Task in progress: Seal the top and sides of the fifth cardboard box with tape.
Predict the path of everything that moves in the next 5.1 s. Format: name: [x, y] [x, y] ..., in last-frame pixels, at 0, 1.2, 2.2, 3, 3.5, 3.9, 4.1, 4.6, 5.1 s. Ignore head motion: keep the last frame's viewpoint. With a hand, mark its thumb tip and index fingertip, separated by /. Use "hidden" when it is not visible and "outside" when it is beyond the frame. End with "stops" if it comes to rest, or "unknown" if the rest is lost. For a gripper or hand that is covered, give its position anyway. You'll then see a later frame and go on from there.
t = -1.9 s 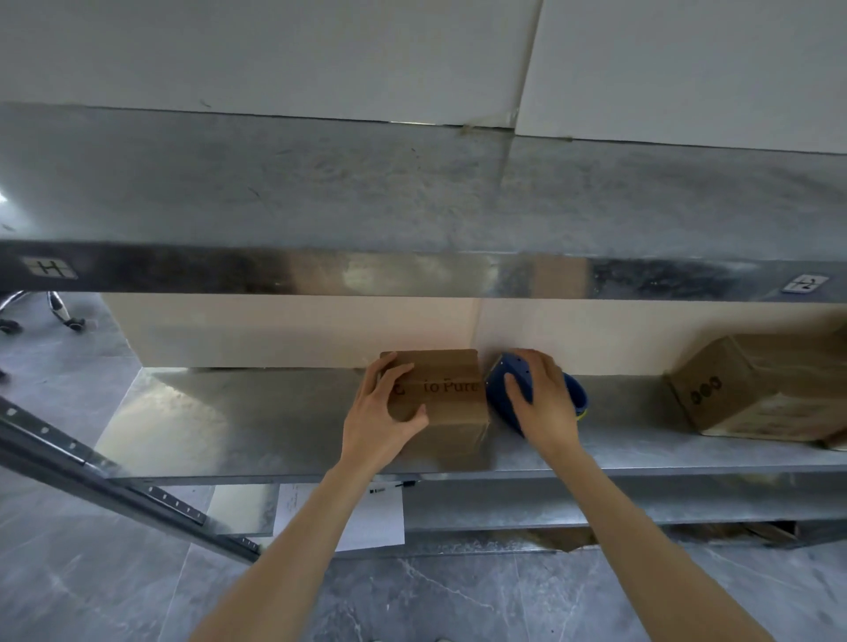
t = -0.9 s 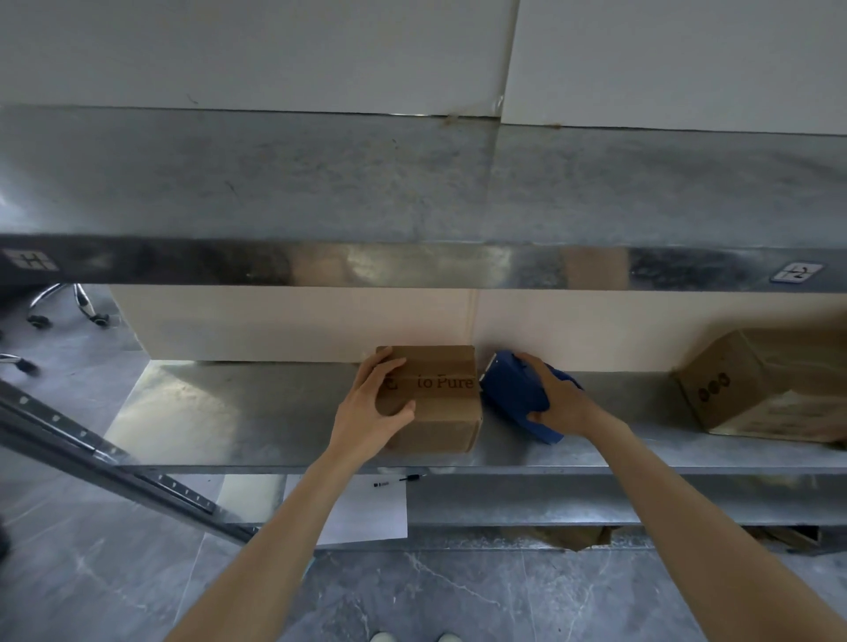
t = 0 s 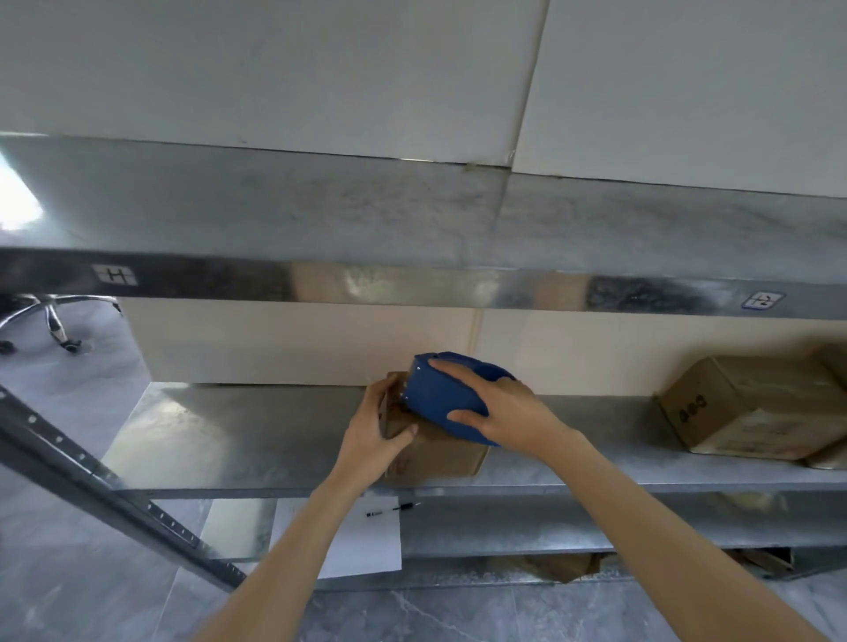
blue tape dispenser: [458, 396] [457, 412] [524, 413] [526, 403] [527, 402] [524, 397] stops
left hand: [417, 429]/[399, 381] [385, 392]/[418, 373] [369, 393]/[364, 360] [391, 409]/[391, 390] [387, 415]/[396, 396] [372, 403]/[378, 392] [373, 406]/[370, 385] [379, 401]/[374, 376] [386, 404]/[374, 391]
right hand: [450, 407]/[438, 354] [452, 432]/[431, 372] [520, 420]/[496, 369] [510, 411]/[492, 367] [511, 407]/[492, 365] [508, 404]/[488, 365] [506, 404]/[486, 365] stops

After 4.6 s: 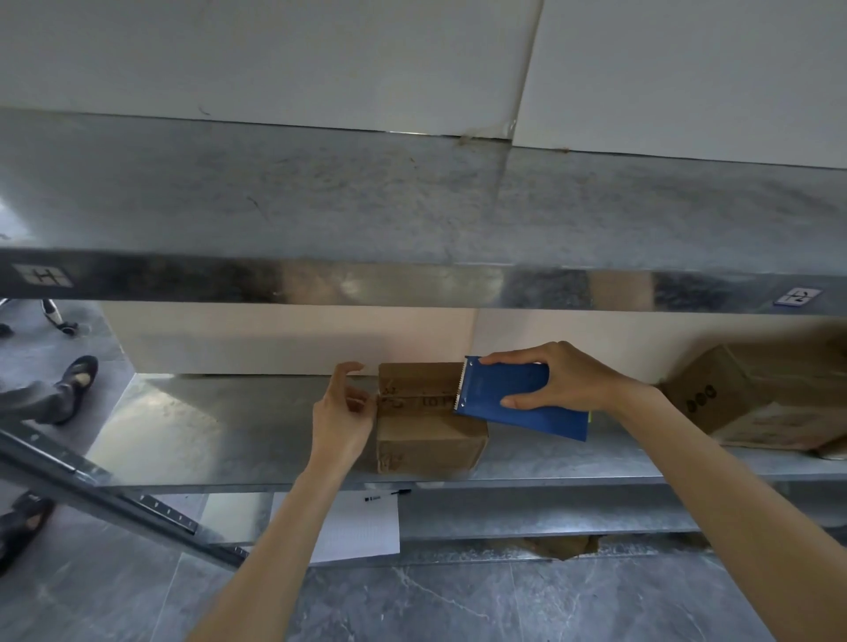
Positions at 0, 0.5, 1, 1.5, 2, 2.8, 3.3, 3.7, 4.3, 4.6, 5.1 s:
blue tape dispenser: [520, 396] [517, 399] [522, 398] [533, 396] [581, 394] [546, 392] [517, 402] [520, 404] [529, 402] stops
left hand: [370, 395]/[364, 368] [377, 398]/[364, 384] [458, 441]/[424, 359] [460, 438]/[429, 361] [461, 438]/[432, 360] [461, 436]/[428, 362] [464, 437]/[428, 361] [455, 433]/[424, 362] [457, 433]/[414, 362] [455, 435]/[410, 360] [453, 435]/[407, 360]
right hand: [500, 400]/[481, 358] [498, 401]/[481, 358] [506, 399]/[479, 358] [523, 398]/[492, 357] [571, 399]/[535, 358] [520, 398]/[486, 371] [498, 409]/[492, 363] [496, 408]/[505, 361] [442, 382]/[440, 351] [438, 394]/[431, 361] [426, 412]/[422, 365]

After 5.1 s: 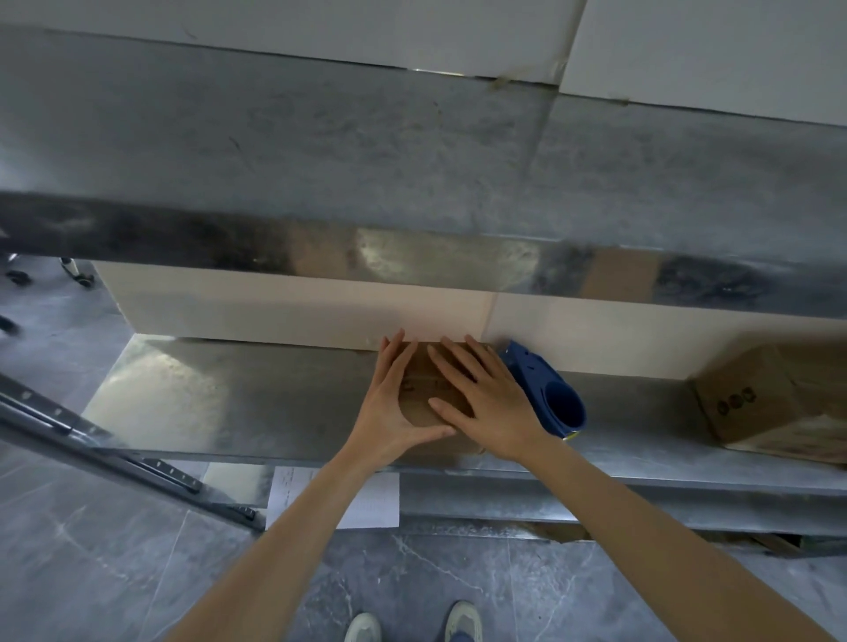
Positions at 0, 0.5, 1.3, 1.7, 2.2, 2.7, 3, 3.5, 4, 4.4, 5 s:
blue tape dispenser: [545, 390] [545, 390] [545, 390] [545, 390] [545, 390] [532, 399] [531, 394] [533, 396] [570, 372] [538, 386] [500, 437]
left hand: [461, 425]/[416, 339] [461, 430]/[415, 338] [453, 430]/[427, 352] [406, 411]/[389, 359] [397, 395]/[387, 360] [394, 381]/[371, 349] [402, 391]/[375, 356] [412, 400]/[385, 367] [400, 403]/[381, 369] [424, 379]/[421, 344] [407, 399]/[432, 373]
right hand: [433, 398]/[432, 346] [441, 379]/[474, 330] [459, 374]/[462, 343] [461, 396]/[464, 363] [443, 409]/[454, 364] [522, 386]/[526, 349] [516, 410]/[510, 368] [526, 411]/[505, 362] [547, 383]/[535, 342] [523, 387]/[506, 344] [491, 445]/[454, 416]

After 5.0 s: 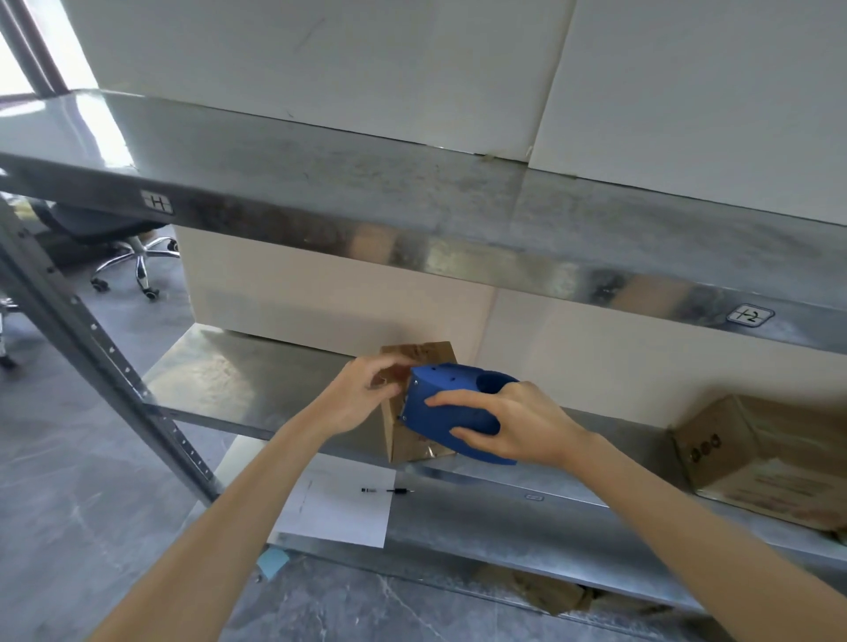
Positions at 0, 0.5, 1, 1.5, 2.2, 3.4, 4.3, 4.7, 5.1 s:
blue tape dispenser: [462, 410] [465, 406] [529, 441] [524, 441] [527, 434] [536, 428] [507, 431] [512, 430] [558, 430]
left hand: [398, 383]/[421, 365] [381, 377]/[399, 361] [376, 422]/[387, 401] [382, 427]/[398, 403] [390, 417]/[396, 412] [406, 431]/[402, 393] [400, 429]/[405, 374] stops
right hand: [456, 420]/[430, 392] [462, 421]/[437, 385] [518, 449]/[494, 417] [510, 449]/[488, 417] [513, 441]/[491, 407] [517, 431]/[495, 402] [492, 440]/[468, 405] [503, 448]/[478, 415] [546, 442]/[522, 410]

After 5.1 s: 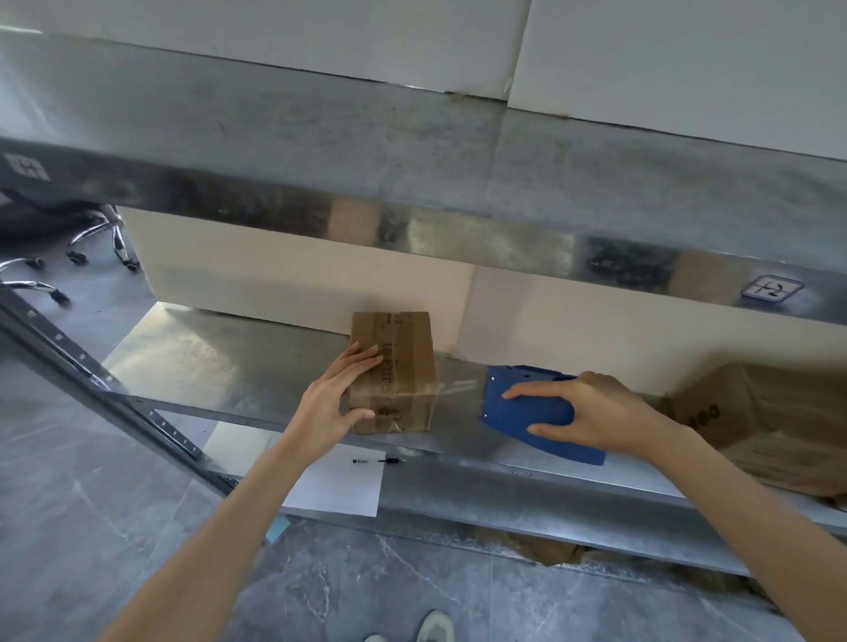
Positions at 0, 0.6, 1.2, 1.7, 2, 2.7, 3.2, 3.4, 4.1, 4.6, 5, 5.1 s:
blue tape dispenser: [543, 413] [489, 398] [479, 388] [486, 383] [486, 382] [498, 378] stops
left hand: [376, 412]/[378, 356] [376, 414]/[378, 356] [378, 412]/[378, 355] [382, 415]/[380, 358] [383, 415]/[382, 361] [380, 406]/[372, 357] [385, 399]/[375, 361] [375, 390]/[373, 362] [352, 385]/[372, 363] [353, 391]/[371, 362] [360, 387]/[369, 365] [362, 386]/[369, 364]
right hand: [531, 424]/[504, 391] [473, 401]/[455, 369] [460, 391]/[457, 359] [473, 390]/[475, 349] [469, 396]/[474, 346] [412, 407]/[410, 353] [401, 396]/[414, 358] [402, 389]/[414, 362] [437, 377]/[414, 360] [446, 390]/[415, 359] [433, 379]/[415, 363] [429, 378]/[415, 364]

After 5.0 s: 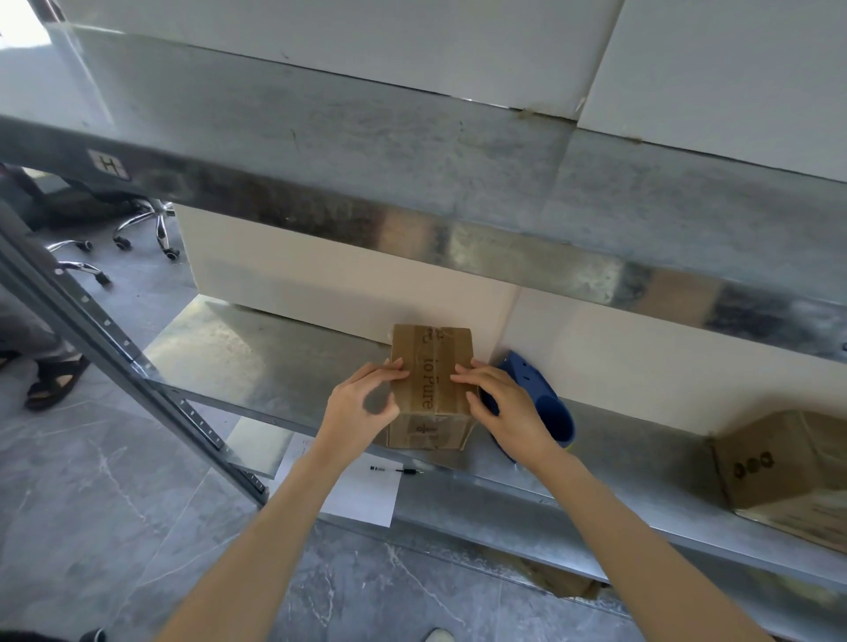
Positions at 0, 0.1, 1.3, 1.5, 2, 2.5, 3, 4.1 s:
small brown cardboard box: [431, 387] [430, 386] [430, 386] [432, 386] [432, 384] [433, 384] [432, 388] [417, 398]
left hand: [393, 398]/[404, 377] [395, 397]/[404, 376] [427, 415]/[408, 361] [415, 416]/[408, 360] [408, 412]/[406, 361] [400, 391]/[407, 362] [408, 405]/[408, 375] [396, 413]/[374, 368]
right hand: [468, 396]/[451, 379] [464, 396]/[451, 379] [430, 411]/[451, 374] [446, 417]/[450, 375] [454, 418]/[449, 375] [456, 418]/[449, 374] [462, 432]/[448, 376] [440, 430]/[436, 383]

